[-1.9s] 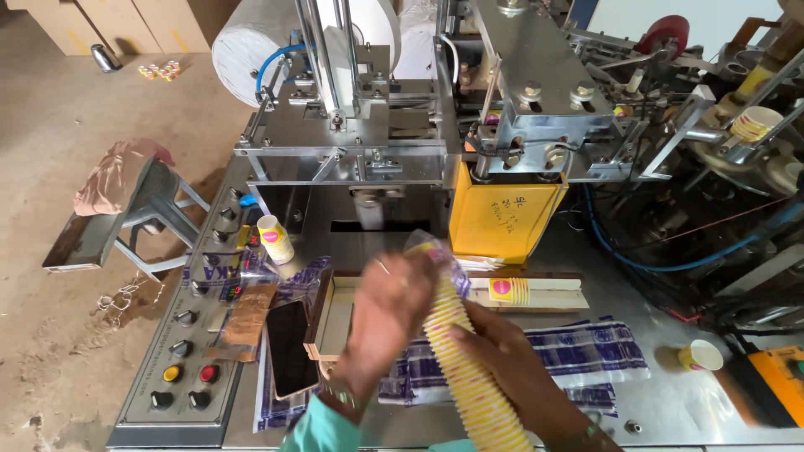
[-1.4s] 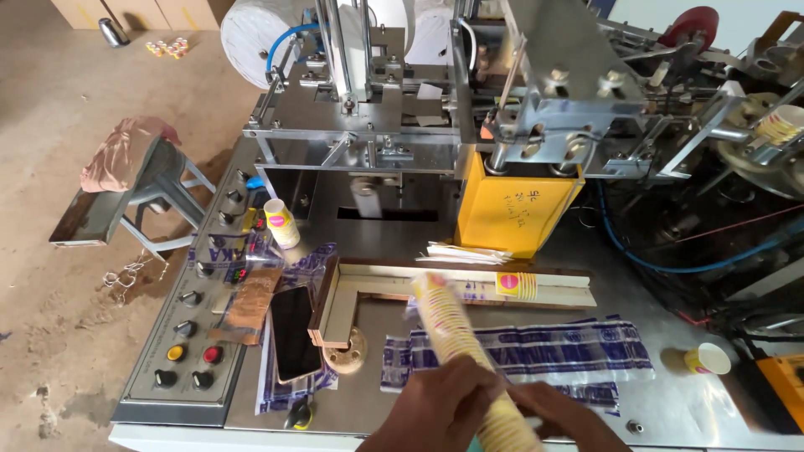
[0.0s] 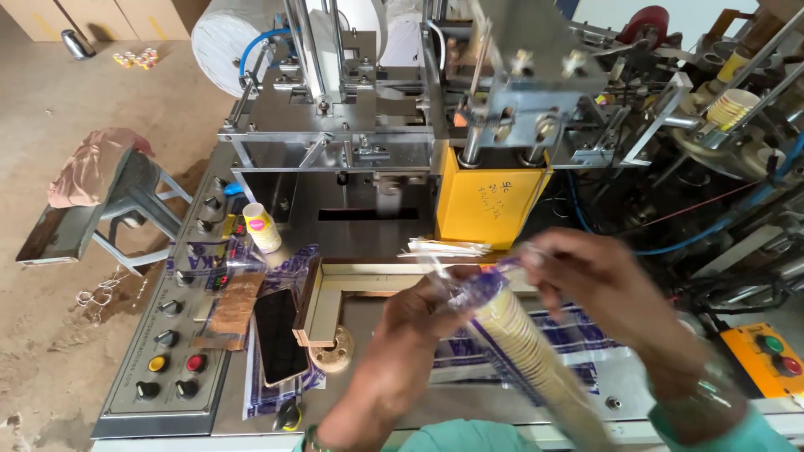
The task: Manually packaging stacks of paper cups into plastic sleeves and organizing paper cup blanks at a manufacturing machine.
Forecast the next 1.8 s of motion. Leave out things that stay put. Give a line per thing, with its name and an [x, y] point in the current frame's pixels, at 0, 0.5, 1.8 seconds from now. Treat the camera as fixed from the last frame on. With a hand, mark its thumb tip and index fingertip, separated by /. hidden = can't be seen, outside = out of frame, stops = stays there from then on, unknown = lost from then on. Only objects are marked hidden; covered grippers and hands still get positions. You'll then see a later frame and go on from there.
long stack of yellow paper cups: [534, 364] [565, 279] [472, 378]
clear plastic sleeve with purple print: [521, 349] [547, 292] [472, 363]
left hand: [467, 306]/[477, 297] [414, 312]/[419, 306] [453, 337]/[465, 321]
right hand: [535, 267]/[522, 273] [440, 344]/[441, 340] [486, 291]/[484, 282]

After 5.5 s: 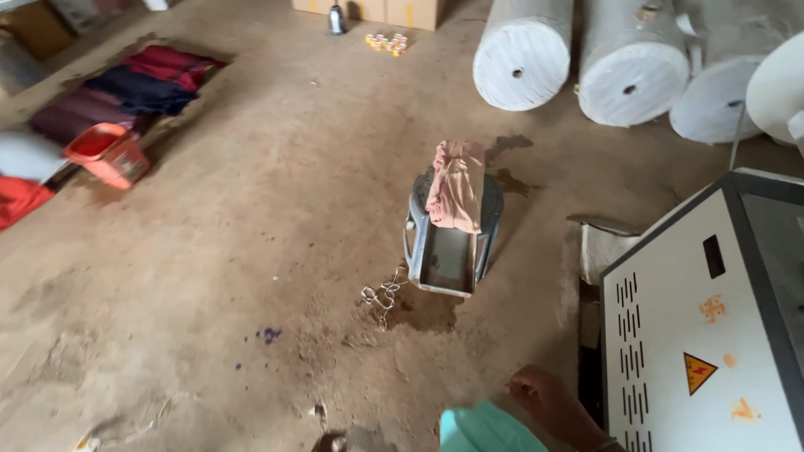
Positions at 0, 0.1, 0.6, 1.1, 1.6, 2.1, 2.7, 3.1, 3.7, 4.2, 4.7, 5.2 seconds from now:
pink cloth: [457, 186] [457, 186] [457, 186] [443, 184] [434, 181] [439, 101] [445, 59] [446, 72] [437, 109] [438, 124] stops
thick stack of paper cup blanks: hidden hidden hidden hidden hidden [412, 223] [411, 218] [409, 223] [407, 232] [405, 241] [392, 164] [407, 240]
left hand: [334, 435]/[340, 410] [339, 404]/[346, 379] [382, 283]/[392, 270] [419, 207]/[426, 196] [429, 177]/[434, 167] [441, 104]/[440, 110] [443, 66]/[443, 76] [437, 81]/[441, 94] [426, 114]/[426, 128] [431, 93]/[437, 88] [404, 136]/[441, 162] [398, 212]/[438, 217]
right hand: [509, 387]/[515, 393] [506, 364]/[511, 371] [463, 306]/[468, 319] [433, 335]/[433, 346] [392, 269]/[389, 271] [403, 223]/[411, 232] [401, 196]/[421, 226] [445, 115]/[440, 124] [389, 153]/[394, 186] [405, 227]/[427, 259] [397, 153]/[428, 171] [397, 256]/[429, 282]

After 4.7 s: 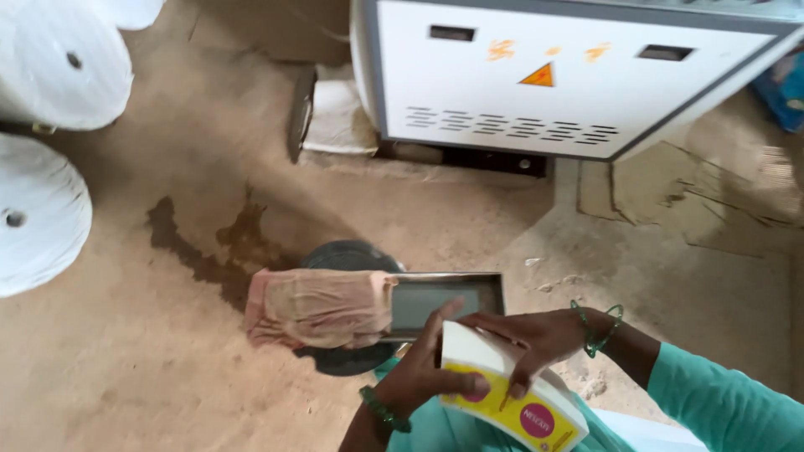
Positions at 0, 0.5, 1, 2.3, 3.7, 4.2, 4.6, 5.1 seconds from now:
thick stack of paper cup blanks: [509, 387] [779, 358] outside outside outside outside outside outside
left hand: [478, 379]/[451, 300] [740, 369]/[683, 300] outside outside outside outside outside outside
right hand: [514, 386]/[465, 320] outside/[754, 302] outside outside outside outside outside outside

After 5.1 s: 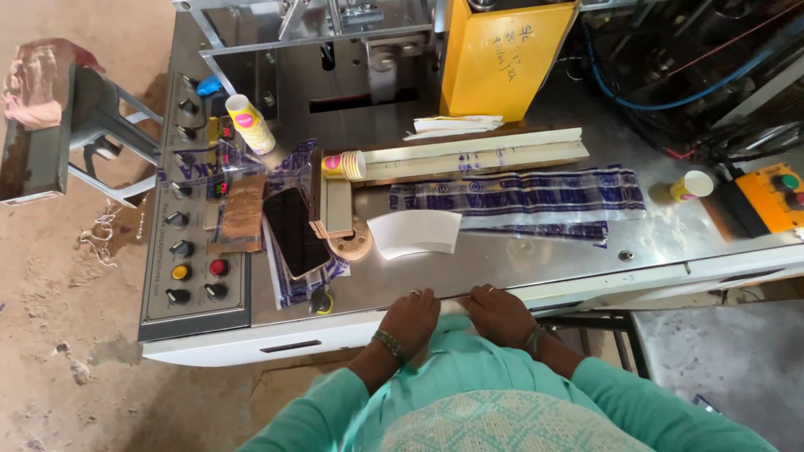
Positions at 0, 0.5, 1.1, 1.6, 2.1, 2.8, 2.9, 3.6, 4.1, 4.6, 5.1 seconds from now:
thin bunch of paper cup blanks: [452, 308] [509, 255] [518, 256] [518, 256] hidden hidden hidden hidden hidden hidden hidden
thin bunch of paper cup blanks: hidden hidden [439, 276] [459, 315] [506, 246] [516, 253] [516, 253] hidden hidden hidden hidden
thin bunch of paper cup blanks: hidden hidden hidden hidden hidden [447, 305] [448, 304] [503, 245] [521, 254] [521, 254] hidden
thin bunch of paper cup blanks: hidden hidden hidden hidden hidden hidden hidden hidden [447, 270] [453, 302] [505, 243]
left hand: [429, 321]/[429, 310] [401, 250]/[393, 210] [425, 301]/[411, 261] [435, 323]/[434, 306] [399, 246]/[391, 208] [430, 322]/[423, 290] [432, 328]/[424, 298] [404, 248]/[405, 212] [424, 285]/[414, 246] [430, 318]/[431, 304] [402, 250]/[393, 208]
right hand: [470, 326]/[462, 299] [520, 278]/[527, 245] [466, 295]/[456, 251] [471, 331]/[468, 304] [515, 274]/[528, 243] [462, 327]/[461, 284] [462, 327]/[460, 285] [518, 277]/[523, 250] [473, 288]/[481, 239] [461, 334]/[465, 290] [518, 267]/[530, 238]

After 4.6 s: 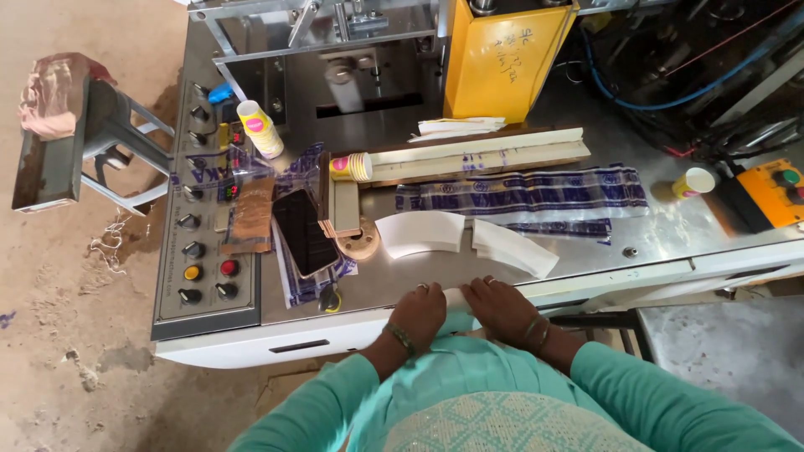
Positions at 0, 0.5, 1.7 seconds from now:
thin bunch of paper cup blanks: [455, 299] [505, 241] [508, 233]
left hand: [432, 315]/[433, 301] [403, 247]/[394, 207] [409, 257]/[412, 224]
right hand: [463, 330]/[467, 287] [518, 263]/[530, 235] [500, 277]/[500, 250]

